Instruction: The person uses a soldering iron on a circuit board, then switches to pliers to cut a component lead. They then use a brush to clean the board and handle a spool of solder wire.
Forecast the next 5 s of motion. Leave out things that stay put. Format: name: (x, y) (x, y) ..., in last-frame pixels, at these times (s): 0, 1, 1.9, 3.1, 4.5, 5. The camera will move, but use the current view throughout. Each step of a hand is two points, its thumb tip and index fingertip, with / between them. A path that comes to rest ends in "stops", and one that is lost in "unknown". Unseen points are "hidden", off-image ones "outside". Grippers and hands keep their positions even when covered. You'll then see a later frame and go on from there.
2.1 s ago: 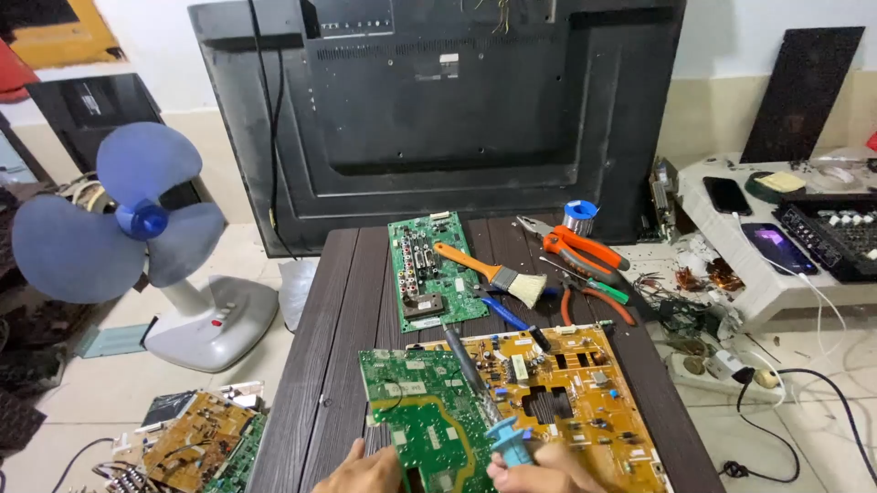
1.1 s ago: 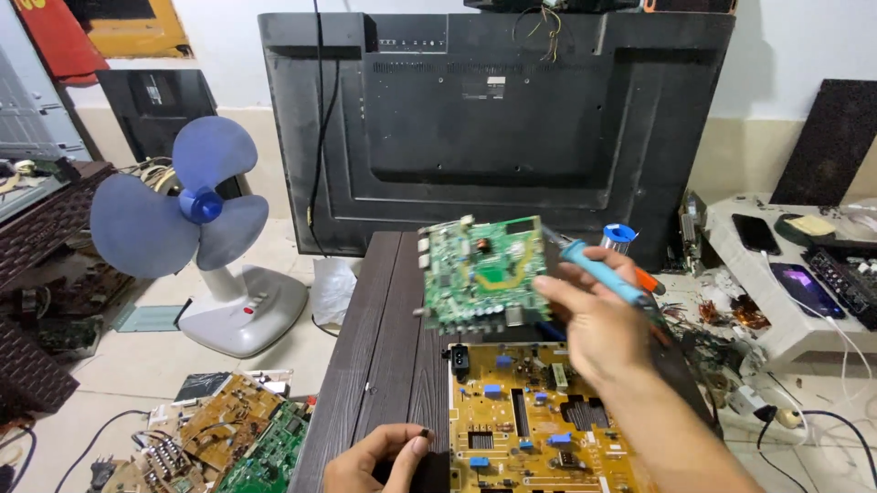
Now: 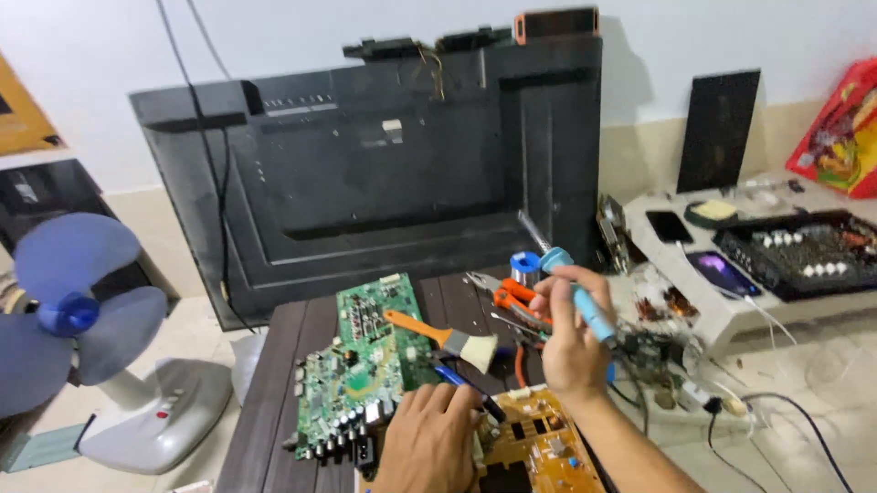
light blue soldering iron: (562, 267) (442, 276) (491, 257) (501, 340) stops
paintbrush with orange handle: (447, 338) (426, 318) (463, 296) stops
blue-handled cutters: (454, 375) (434, 350) (468, 331) stops
left hand: (477, 412)/(469, 408) (460, 394)/(448, 394) (430, 372)/(425, 373) (405, 353)/(409, 348) (397, 347)/(411, 350) (403, 349)/(414, 353)
right hand: (560, 281)/(550, 272) (433, 360)/(431, 300) (482, 278)/(480, 267) (503, 331)/(513, 340) stops

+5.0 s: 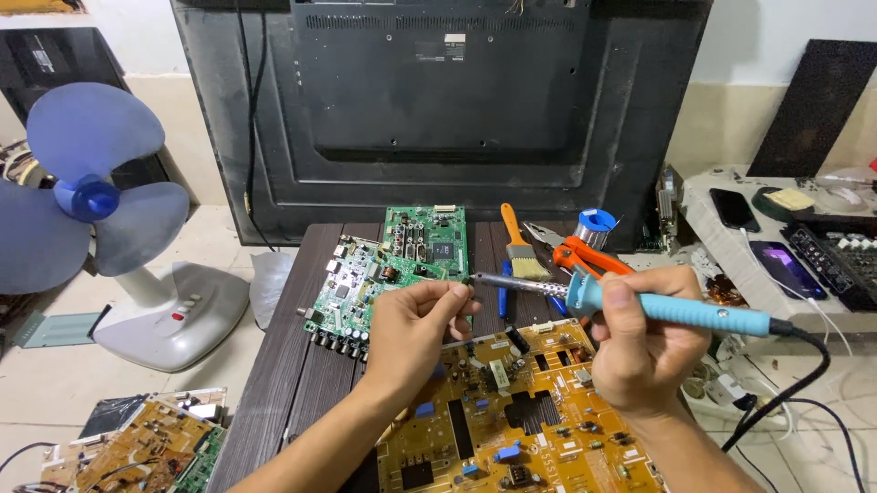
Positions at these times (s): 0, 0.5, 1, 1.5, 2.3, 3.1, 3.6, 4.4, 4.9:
light blue soldering iron: (603, 296) (601, 297) (601, 297) (601, 296) (600, 295) (823, 293) outside outside outside
small black electronic component: (467, 281) (472, 284) (472, 286) (473, 285) (473, 284) (500, 308) (507, 316) (497, 321) (520, 330)
left hand: (465, 290)/(476, 296) (472, 295)/(476, 303) (471, 296)/(476, 305) (472, 294)/(476, 304) (471, 294)/(475, 306) (501, 319)/(496, 308) (504, 327)/(503, 318) (493, 335)/(489, 319) (517, 335)/(515, 335)
right hand: (617, 284)/(620, 299) (615, 286)/(620, 298) (616, 283)/(620, 295) (615, 285)/(620, 295) (616, 283)/(621, 293) (856, 281)/(822, 307) outside outside (801, 423)/(790, 438)

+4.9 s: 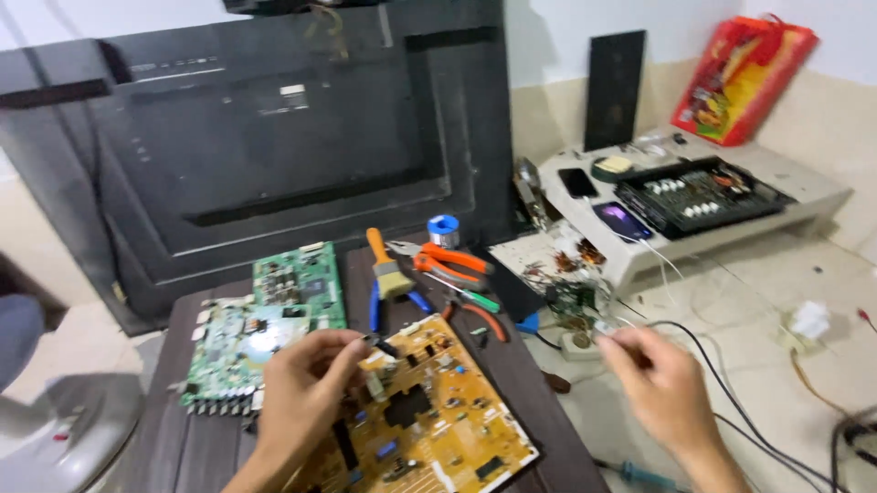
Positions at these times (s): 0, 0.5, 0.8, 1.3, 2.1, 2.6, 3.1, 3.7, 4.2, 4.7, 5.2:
orange-handled combination pliers: (434, 260) (432, 256) (430, 253) (456, 329) (467, 338) (467, 339) (473, 338) (484, 337) (494, 338) (495, 349) (505, 353)
small black electronic component: (369, 340) (337, 322) (327, 321) (337, 341) (347, 351) (350, 350) (348, 350) (361, 348) (399, 339) (393, 358) (397, 361)
left hand: (364, 346)/(368, 346) (336, 328)/(343, 331) (322, 322)/(332, 331) (329, 342)/(334, 344) (349, 365)/(337, 370) (353, 366)/(344, 371) (350, 368)/(344, 371) (360, 354)/(364, 365) (370, 371)/(368, 340) (379, 367)/(381, 354) (377, 375)/(373, 365)
right hand: (603, 343)/(603, 357) (429, 280)/(445, 274) (427, 263)/(441, 272) (438, 367)/(426, 336) (458, 370)/(443, 347) (459, 367)/(444, 355) (469, 367)/(460, 348) (479, 364)/(468, 354) (488, 365)/(473, 347) (492, 376)/(475, 354) (505, 377)/(488, 344)

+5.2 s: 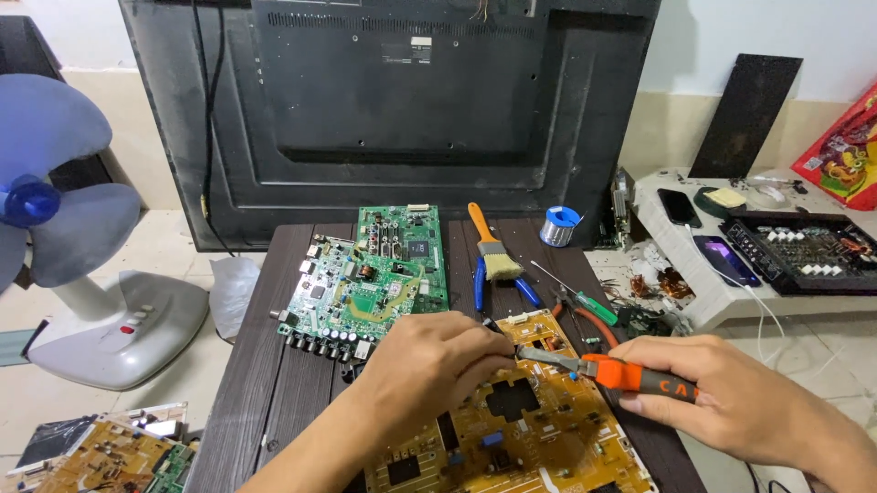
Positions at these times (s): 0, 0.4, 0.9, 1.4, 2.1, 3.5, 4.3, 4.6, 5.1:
orange-handled combination pliers: (612, 373) (618, 378) (602, 364) (590, 351) (601, 354) (609, 355) stops
small black electronic component: (517, 352) (521, 359) (512, 331) (505, 323) (508, 330) (514, 339) (519, 349) (518, 354) (521, 361)
left hand: (514, 363)/(510, 351) (513, 371)/(516, 360) (504, 329)/(510, 326) (501, 321)/(506, 333) (503, 324)/(506, 349) (511, 331)/(509, 349) (518, 350)/(512, 367) (517, 355)/(509, 372) (520, 360)/(508, 382)
right hand: (630, 401)/(607, 359) (638, 407)/(608, 374) (613, 392)/(587, 368) (608, 378)/(598, 353) (645, 375)/(625, 362) (664, 374)/(644, 368) (683, 374)/(653, 365) (687, 363)/(661, 362) (697, 355)/(658, 355)

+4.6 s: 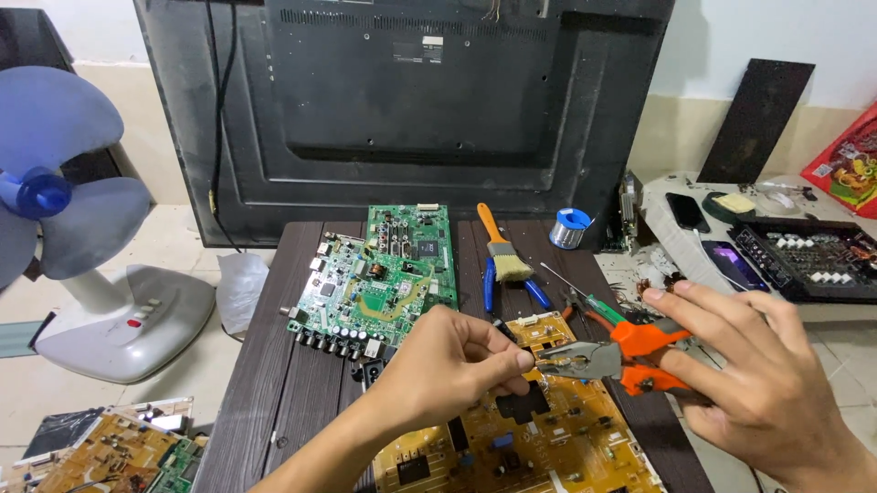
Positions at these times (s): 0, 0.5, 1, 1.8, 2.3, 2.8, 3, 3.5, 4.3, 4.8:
orange-handled combination pliers: (630, 360) (630, 361) (634, 356) (636, 354) (635, 355) (635, 361) (635, 368) (635, 346) (569, 370) (574, 370)
small black electronic component: (534, 359) (537, 366) (538, 362) (540, 351) (539, 352) (541, 362) (543, 380) (533, 352) (505, 298) (506, 302)
left hand: (533, 360)/(524, 377) (536, 365)/(524, 387) (539, 360)/(530, 381) (534, 354)/(536, 357) (533, 357)/(535, 353) (536, 368)/(536, 364) (538, 382)/(538, 383) (531, 349)/(529, 368) (500, 307)/(510, 303) (501, 310)/(514, 312)
right hand: (705, 371)/(678, 369) (716, 363)/(676, 363) (706, 345)/(687, 356) (719, 375)/(683, 364) (723, 376)/(685, 363) (722, 373)/(693, 367) (734, 379)/(692, 369) (685, 390)/(653, 357) (558, 408)/(534, 401) (563, 400)/(566, 408)

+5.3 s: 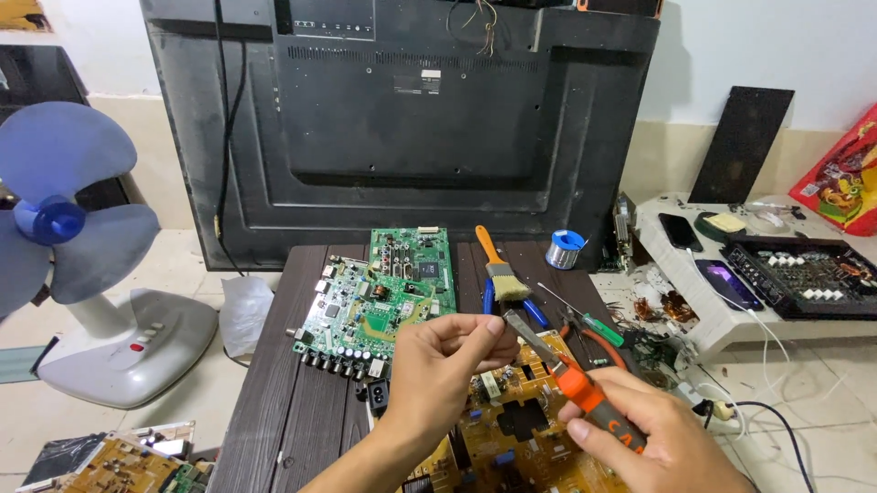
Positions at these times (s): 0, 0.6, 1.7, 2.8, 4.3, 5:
orange-handled combination pliers: (575, 382) (577, 378) (528, 357) (528, 364) (537, 348) (536, 351)
small black electronic component: (503, 315) (504, 317) (470, 289) stops
left hand: (499, 324)/(512, 327) (504, 325)/(514, 331) (462, 300)/(465, 289) (464, 304)/(466, 290) (466, 301)/(479, 294) (467, 303)/(470, 293)
right hand: (572, 422)/(562, 425) (578, 410)/(565, 388) (525, 399)/(507, 387) (528, 398)/(511, 380) (550, 373)/(535, 352) (538, 383)/(516, 376)

